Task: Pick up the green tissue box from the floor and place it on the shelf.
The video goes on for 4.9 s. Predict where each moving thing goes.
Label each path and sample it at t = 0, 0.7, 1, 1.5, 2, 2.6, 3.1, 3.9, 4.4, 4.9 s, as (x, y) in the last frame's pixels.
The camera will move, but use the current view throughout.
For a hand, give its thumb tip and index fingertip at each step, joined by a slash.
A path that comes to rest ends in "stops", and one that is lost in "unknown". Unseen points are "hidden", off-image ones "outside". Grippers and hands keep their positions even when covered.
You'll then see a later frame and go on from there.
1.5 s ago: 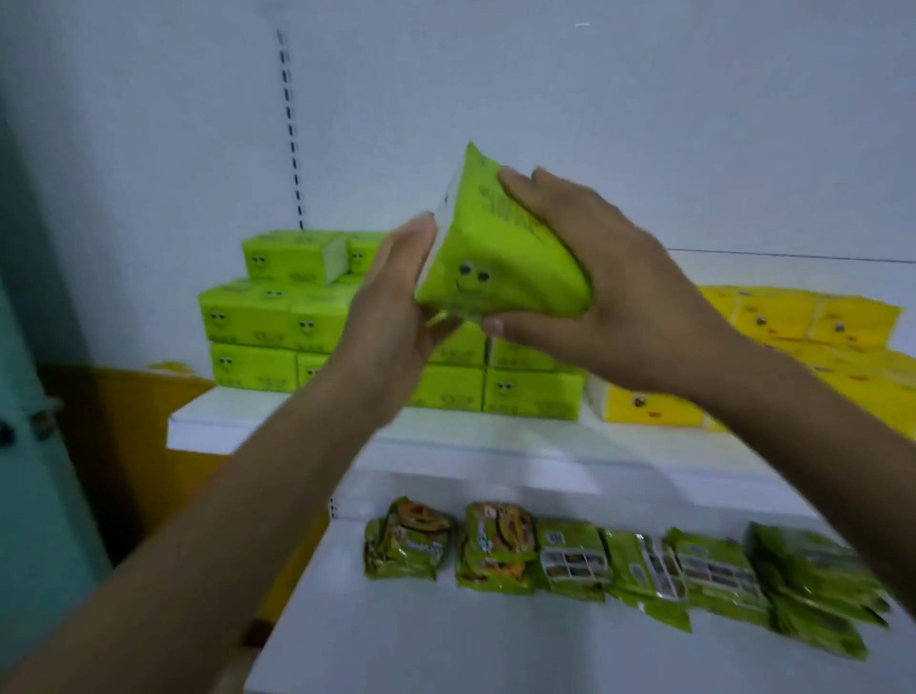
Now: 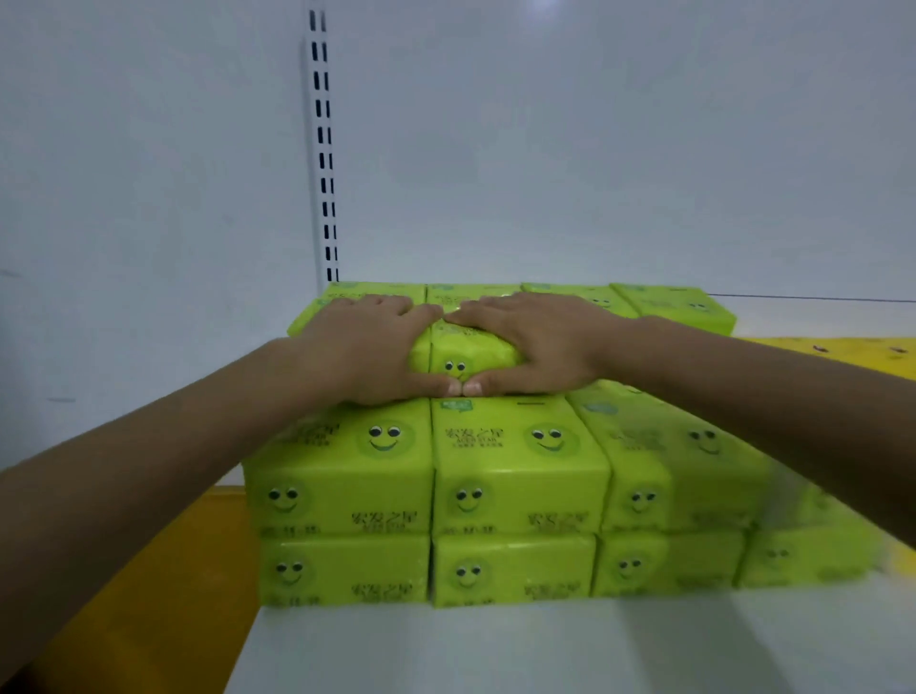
left hand: (464, 386)/(448, 299) outside unknown
right hand: (460, 386)/(442, 306) outside unknown

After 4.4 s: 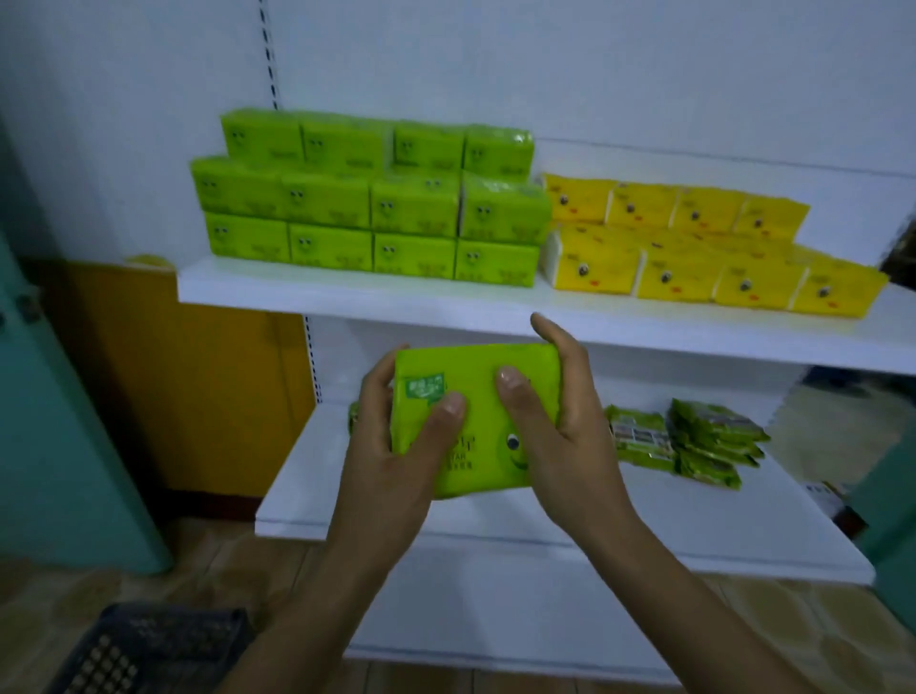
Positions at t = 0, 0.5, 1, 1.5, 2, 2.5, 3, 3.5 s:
green tissue pack: (475, 416) (471, 100) (442, 117) (437, 168) (426, 156) stops
left hand: (464, 399)/(422, 339) (459, 83)/(420, 31) (435, 131)/(417, 71) (421, 157)/(417, 134) (556, 120)/(544, 83) outside outside outside
right hand: (504, 363)/(526, 301) (484, 67)/(511, 27) (455, 42)/(470, 67) (439, 131)/(456, 135) (569, 104)/(598, 89) outside outside outside

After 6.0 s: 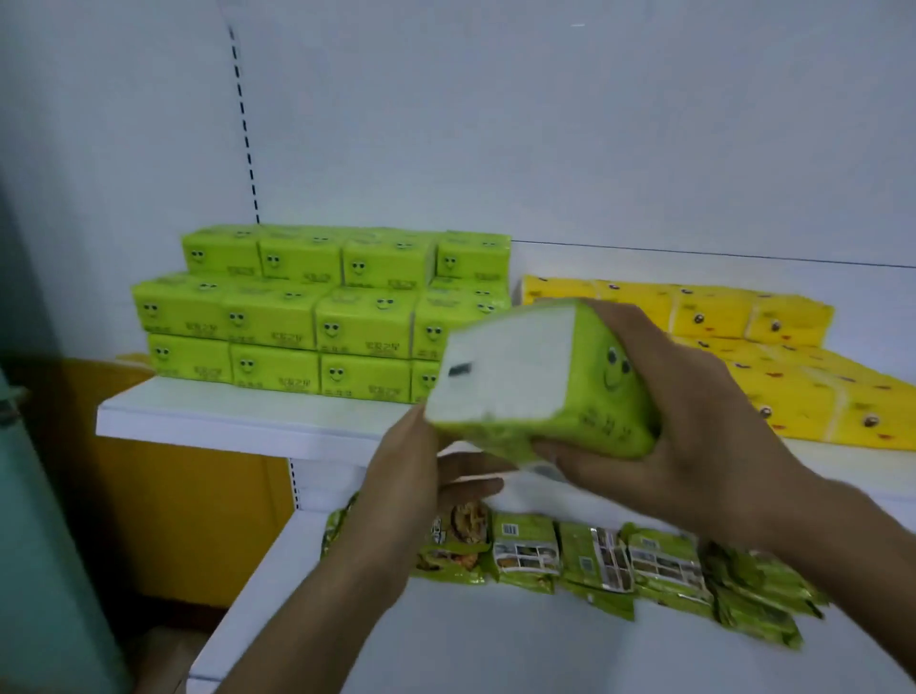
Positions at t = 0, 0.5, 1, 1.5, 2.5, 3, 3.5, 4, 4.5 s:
green tissue pack: (544, 381) (481, 213) (460, 259) (465, 267) stops
left hand: (476, 379)/(494, 393) (462, 276)/(424, 217) (446, 289)/(426, 237) (455, 250)/(434, 195) outside outside outside outside outside
right hand: (533, 454)/(532, 303) (477, 241)/(464, 173) (438, 274)/(430, 242) (478, 248)/(494, 197) unknown

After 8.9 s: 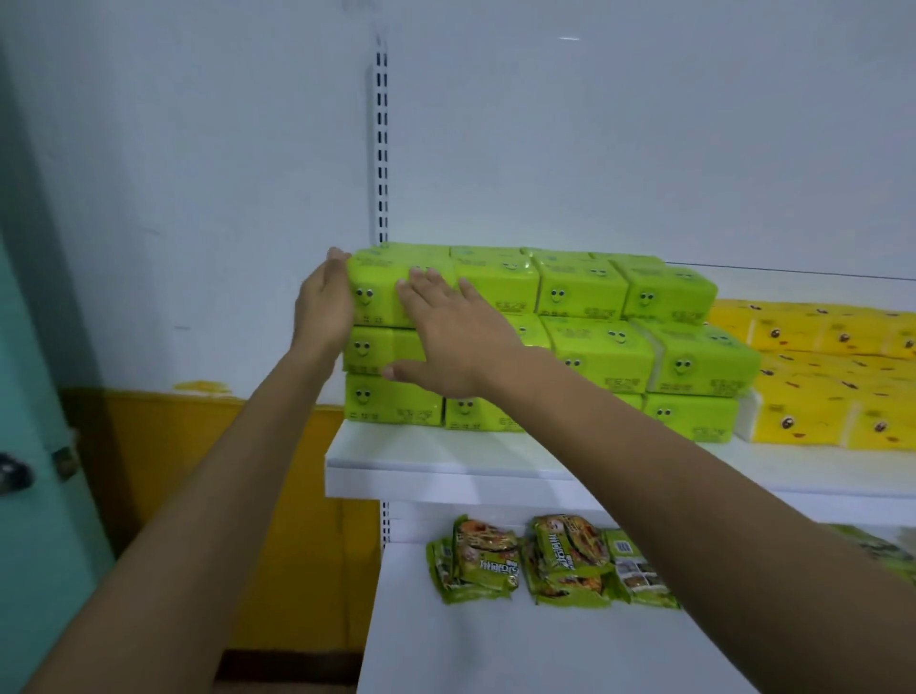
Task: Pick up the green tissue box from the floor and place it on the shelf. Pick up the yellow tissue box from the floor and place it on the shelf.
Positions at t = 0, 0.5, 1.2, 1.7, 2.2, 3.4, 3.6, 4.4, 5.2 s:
yellow tissue pack: hidden hidden outside outside outside outside outside outside (754, 336)
left hand: (335, 252)/(374, 272) (521, 253)/(499, 214) outside outside outside outside outside outside (772, 349)/(742, 312)
right hand: (383, 367)/(400, 273) (518, 347)/(556, 255) outside outside outside unknown

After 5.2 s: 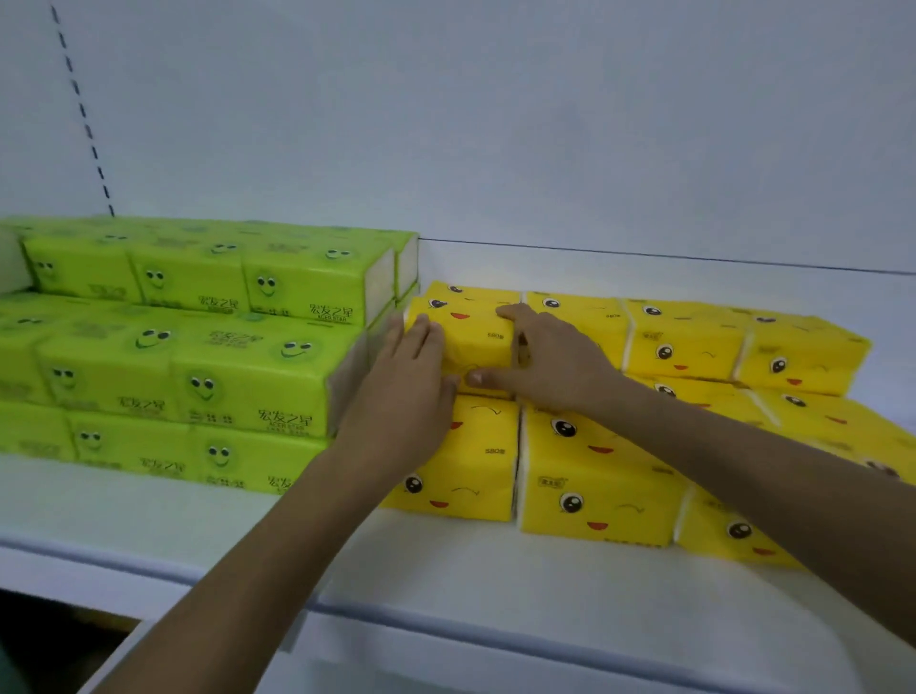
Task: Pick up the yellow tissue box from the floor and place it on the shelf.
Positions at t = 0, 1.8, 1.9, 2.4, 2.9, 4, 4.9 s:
yellow tissue pack: hidden hidden hidden hidden hidden (621, 344) (770, 423)

